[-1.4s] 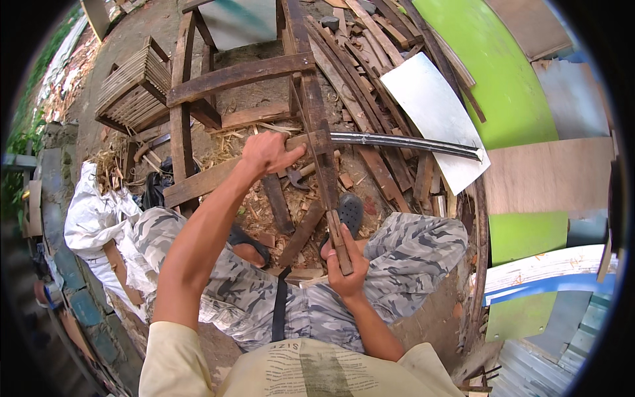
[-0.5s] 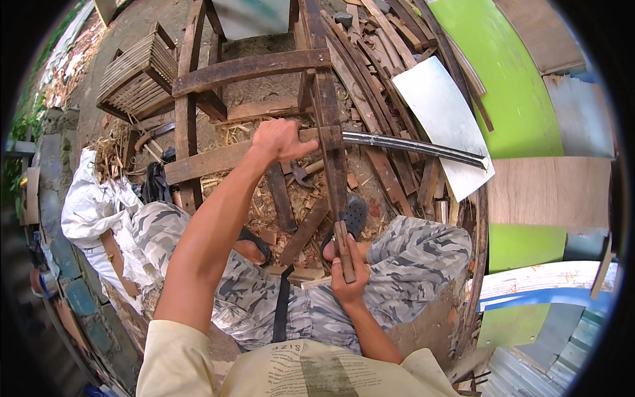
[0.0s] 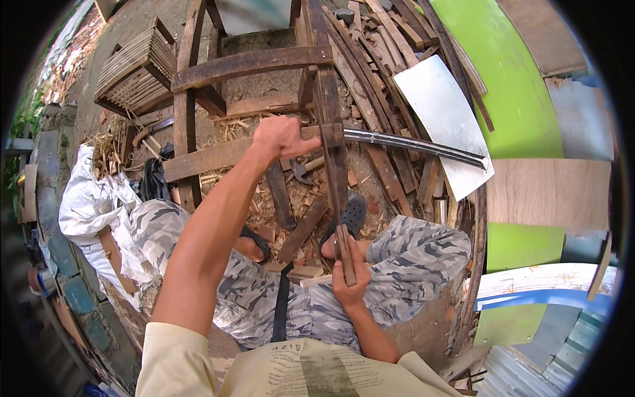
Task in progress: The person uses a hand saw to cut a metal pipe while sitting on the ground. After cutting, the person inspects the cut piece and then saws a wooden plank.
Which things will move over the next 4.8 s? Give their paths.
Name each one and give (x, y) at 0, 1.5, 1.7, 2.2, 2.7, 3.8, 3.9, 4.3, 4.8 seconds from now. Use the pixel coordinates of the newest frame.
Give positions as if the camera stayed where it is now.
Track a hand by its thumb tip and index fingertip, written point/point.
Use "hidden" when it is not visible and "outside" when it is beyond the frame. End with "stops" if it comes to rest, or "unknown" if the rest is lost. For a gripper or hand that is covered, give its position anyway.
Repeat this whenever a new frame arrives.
hand saw with wooden handle: (335, 199) (344, 190) (342, 191) (328, 197) (324, 216) (326, 166) stops
left hand: (316, 141)/(282, 145) (314, 138)/(288, 143) (314, 139)/(285, 147) (314, 149)/(284, 151) (308, 153)/(276, 153) (315, 154)/(282, 156) stops
right hand: (338, 258)/(351, 230) (361, 261)/(371, 229) (351, 263)/(364, 232) (327, 261)/(340, 234) (321, 273)/(337, 248) (324, 233)/(339, 205) (323, 231)/(339, 203) (325, 230)/(340, 203) (328, 235)/(343, 205)

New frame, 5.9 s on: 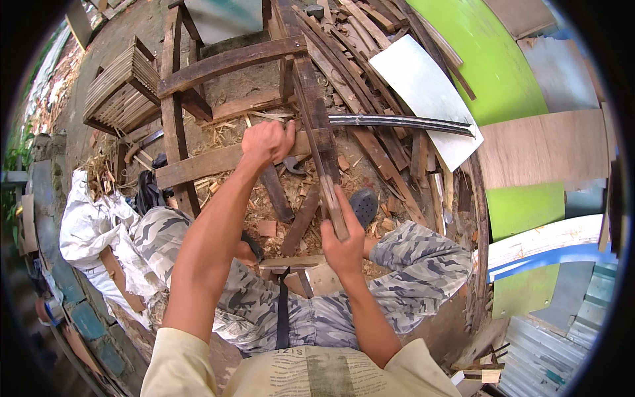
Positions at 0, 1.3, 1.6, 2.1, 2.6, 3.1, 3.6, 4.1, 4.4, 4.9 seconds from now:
hand saw with wooden handle: (319, 161) (316, 140) (331, 234) (321, 158) (317, 169) (338, 213) (336, 211) (338, 218) (315, 143) (314, 143)
right hand: (331, 224)/(339, 190) (327, 211)/(335, 175) (341, 297)/(352, 263) (336, 225)/(343, 189) (334, 232)/(337, 194) (360, 285)/(369, 248) (357, 272)/(362, 238) (356, 274)/(361, 238) (337, 201)/(340, 170) (333, 206)/(338, 174)

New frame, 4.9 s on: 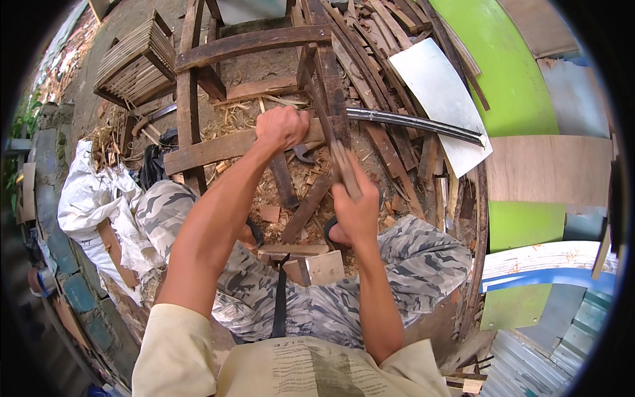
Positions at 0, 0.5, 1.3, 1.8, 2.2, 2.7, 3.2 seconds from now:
hand saw with wooden handle: (329, 131) (328, 147) (324, 115) (328, 118) (333, 171) (334, 192) (326, 170)
right hand: (343, 195)/(350, 164) (345, 207)/(353, 172) (337, 188)/(347, 155) (335, 183)/(344, 154) (342, 234)/(352, 202) (344, 259)/(354, 228) (329, 232)/(343, 203)

